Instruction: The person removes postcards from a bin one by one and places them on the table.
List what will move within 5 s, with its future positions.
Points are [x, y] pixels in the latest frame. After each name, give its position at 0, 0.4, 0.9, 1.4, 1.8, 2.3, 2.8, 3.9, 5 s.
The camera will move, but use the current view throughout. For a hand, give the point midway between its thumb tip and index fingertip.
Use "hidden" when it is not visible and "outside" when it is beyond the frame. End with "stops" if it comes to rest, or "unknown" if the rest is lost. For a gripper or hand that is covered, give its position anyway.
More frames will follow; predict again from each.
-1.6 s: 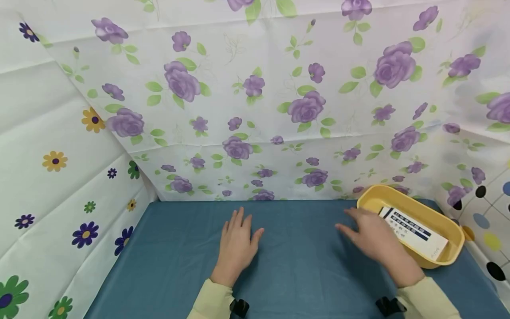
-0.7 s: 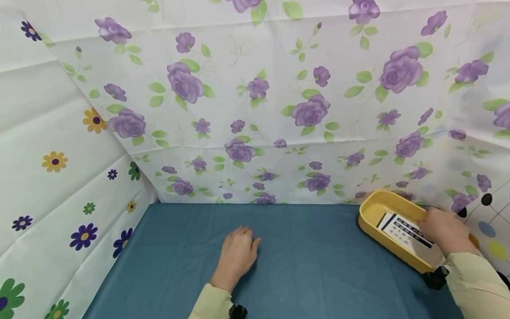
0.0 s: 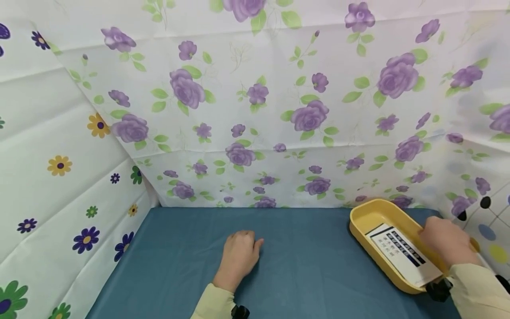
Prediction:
yellow plastic bin: [396, 245] [379, 245] [356, 245] [344, 243] [343, 242] [353, 239] [360, 237] [361, 237] [366, 239]
white postcard with blue stripes: [405, 256] [383, 257] [355, 258] [344, 255] [346, 254] [357, 251] [366, 248] [363, 248] [326, 197]
left hand: [257, 241] [257, 236] [268, 225] [298, 225] [325, 235] [344, 243] [355, 249] [349, 242] [312, 197]

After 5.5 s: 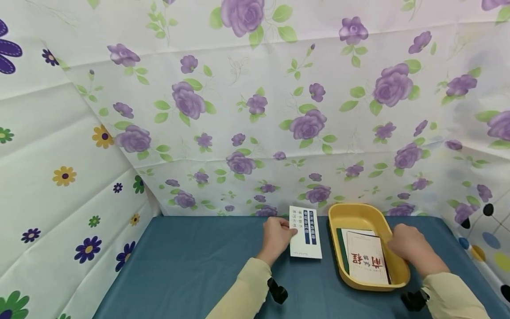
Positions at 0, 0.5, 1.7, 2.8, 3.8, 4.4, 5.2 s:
white postcard with blue stripes: [304, 232] [309, 241] [311, 244] stops
left hand: [290, 225] [295, 236] [294, 240] [340, 225] [358, 252] [364, 262] [355, 247]

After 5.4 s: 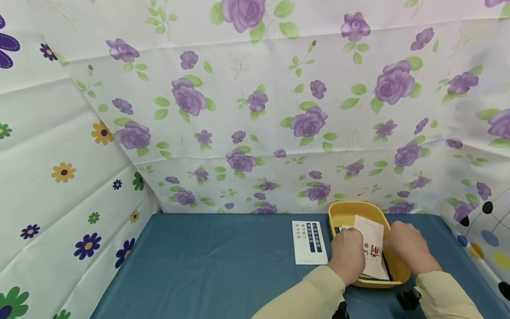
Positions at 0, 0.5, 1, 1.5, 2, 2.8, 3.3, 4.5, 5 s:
cream postcard with large red characters: [370, 247] [363, 222] [334, 197] [296, 199] [287, 215] [289, 236] [293, 240] stops
left hand: [352, 241] [345, 223] [318, 202] [284, 202] [276, 213] [277, 231] [280, 235] [277, 239] [280, 227]

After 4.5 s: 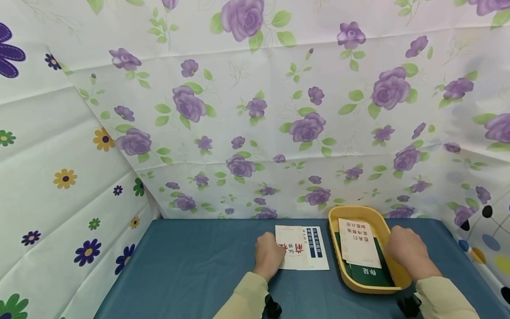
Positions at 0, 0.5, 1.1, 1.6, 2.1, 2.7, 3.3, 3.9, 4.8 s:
left hand: [277, 244] [280, 232] [320, 212] [348, 224] [361, 239] [356, 246] [359, 253] [361, 259] [354, 241]

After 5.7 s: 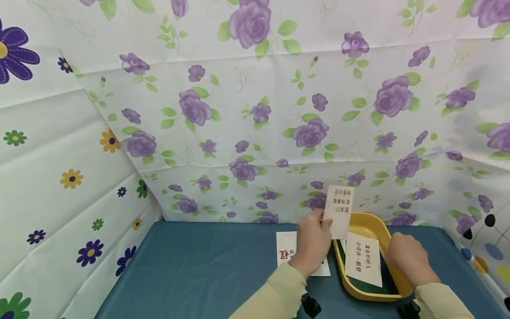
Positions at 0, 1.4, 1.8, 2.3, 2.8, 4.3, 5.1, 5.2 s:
cream postcard with three lines of red text: [338, 212] [278, 239] [280, 248] [280, 251] stops
cream postcard with two lines of red text: [363, 259] [363, 259] [363, 259] [363, 259] [363, 259] [363, 259] [363, 259] [376, 261]
left hand: [325, 215] [265, 239] [268, 247] [269, 252] [267, 253] [308, 219] [357, 233] [362, 236]

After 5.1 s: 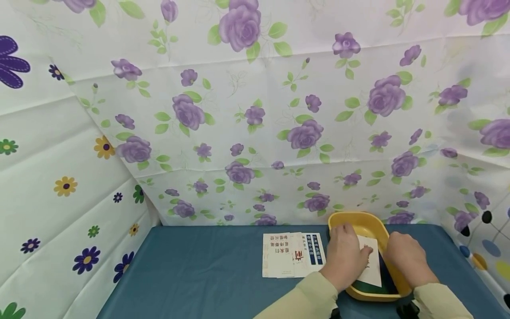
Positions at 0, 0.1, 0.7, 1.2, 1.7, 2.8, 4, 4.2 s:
cream postcard with two lines of red text: [369, 261] [371, 262] [368, 257] [368, 258] [367, 257] [343, 235] [270, 234] [266, 243]
left hand: [354, 233] [360, 236] [358, 252] [359, 258] [354, 251] [330, 228] [261, 230] [256, 237]

